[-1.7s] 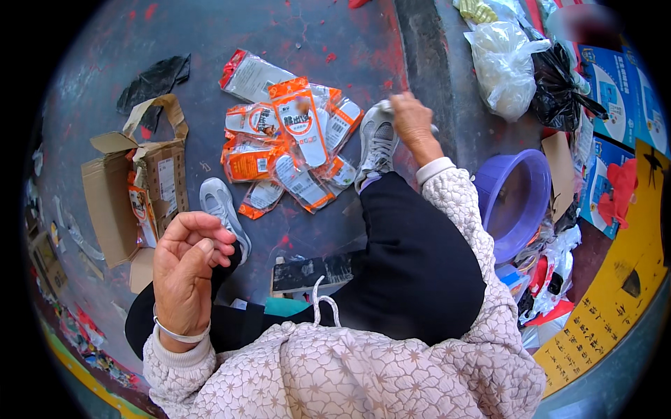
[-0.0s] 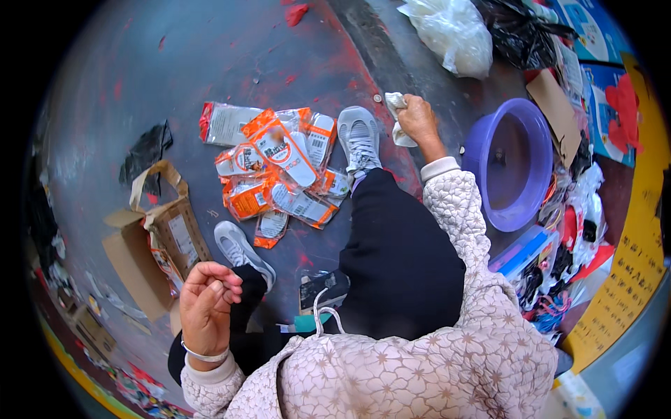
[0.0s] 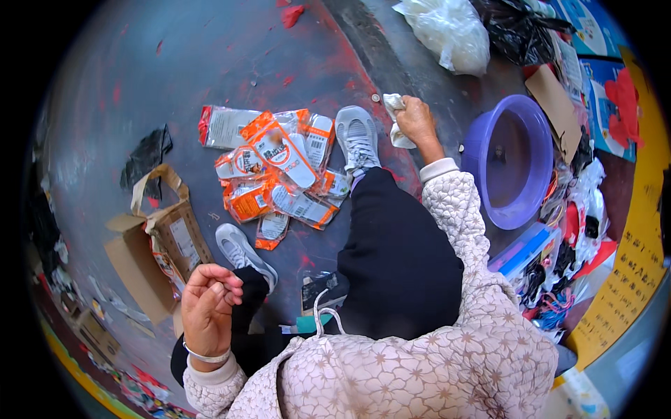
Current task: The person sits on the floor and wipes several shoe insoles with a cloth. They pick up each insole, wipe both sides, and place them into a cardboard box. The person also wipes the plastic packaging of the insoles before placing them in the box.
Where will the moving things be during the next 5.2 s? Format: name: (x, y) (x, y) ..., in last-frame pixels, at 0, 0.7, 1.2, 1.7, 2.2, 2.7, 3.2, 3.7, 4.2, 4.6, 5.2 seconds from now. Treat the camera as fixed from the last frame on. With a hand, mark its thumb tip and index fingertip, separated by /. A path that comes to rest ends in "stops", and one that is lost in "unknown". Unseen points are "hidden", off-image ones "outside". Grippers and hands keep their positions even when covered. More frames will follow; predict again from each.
white wiping cloth: (397, 119) (378, 107) (320, 118) (155, 305) (156, 303) (229, 209) (229, 214) (245, 224) (214, 223) (267, 249) (262, 194)
left hand: (216, 283)/(221, 272) (230, 275)/(236, 265) (194, 294)/(203, 275) (121, 321)/(128, 267) (139, 321)/(135, 278) (129, 352)/(113, 331) (140, 338)/(128, 307) (161, 303)/(155, 278) (165, 309)/(162, 290) (166, 307)/(165, 289) (167, 298)/(166, 280)
right hand: (400, 109)/(400, 106) (378, 94)/(368, 92) (308, 78)/(279, 119) (108, 298)/(112, 284) (100, 267)/(107, 271) (204, 191)/(210, 196) (228, 216)/(222, 203) (221, 238)/(219, 237) (220, 224)/(218, 219) (250, 222)/(253, 221) (247, 170)/(252, 174)

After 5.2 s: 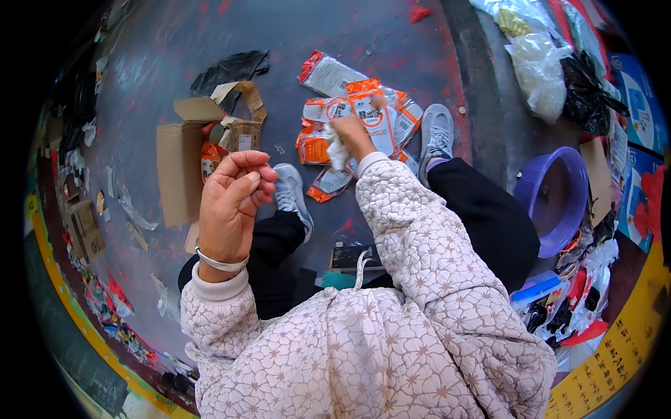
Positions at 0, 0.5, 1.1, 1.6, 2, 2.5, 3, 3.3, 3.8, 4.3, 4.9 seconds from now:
white wiping cloth: (337, 150) (367, 143) (402, 137) (401, 126) (398, 123) (430, 75) (369, 122) (355, 137) (364, 111) (353, 46) (334, 56)
orange and clear insole package: (373, 115) (368, 114) (389, 114) (282, 88) (227, 118) (232, 187) (242, 189) (233, 190) (229, 179) (336, 333) (335, 323)
left hand: (255, 171)/(262, 156) (276, 167)/(285, 153) (268, 157)/(280, 138) (220, 106)/(259, 87) (247, 115)/(263, 83) (278, 159)/(296, 90) (297, 141)/(302, 114) (272, 147)/(290, 124) (278, 133)/(294, 107) (336, 239)/(365, 172) (343, 233)/(363, 171)
right hand: (332, 123)/(334, 129) (378, 132)/(389, 133) (400, 115)/(405, 115) (367, 62)/(357, 72) (424, 56)/(384, 76) (464, 56)/(442, 31) (405, 77)/(377, 76) (393, 84)/(355, 87) (387, 87)/(369, 76) (369, 72)/(386, 60) (345, 71)/(370, 68)

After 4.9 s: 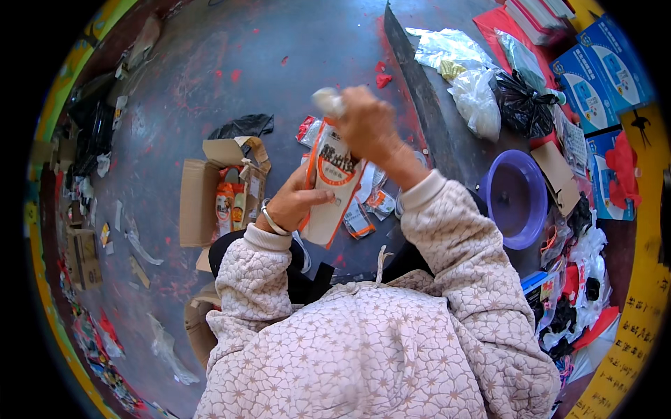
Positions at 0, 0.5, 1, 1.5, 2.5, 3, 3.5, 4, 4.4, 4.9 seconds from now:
white wiping cloth: (329, 102) (294, 144) (368, 145) (341, 128) (336, 104) (309, 111) (325, 203) (312, 147) (302, 151) (303, 128)
orange and clear insole package: (333, 178) (306, 136) (281, 132) (314, 119) (313, 150) (317, 157) (276, 145) (292, 140) (277, 140) (330, 177)
left hand: (336, 194)/(347, 161) (283, 142)/(307, 134) (254, 134)/(280, 117) (278, 129)/(297, 118) (314, 172)/(317, 136) (294, 152)/(323, 145) (251, 143)/(277, 129) (300, 164)/(303, 138) (287, 157)/(288, 138) (329, 201)/(325, 142)
right hand: (335, 110)/(348, 108) (298, 156)/(306, 150) (356, 129)/(361, 148) (322, 143)/(326, 138) (331, 115)/(339, 112) (307, 119)/(312, 116) (335, 212)/(347, 210) (322, 154)/(330, 151) (318, 152)/(324, 148) (311, 129)/(322, 127)

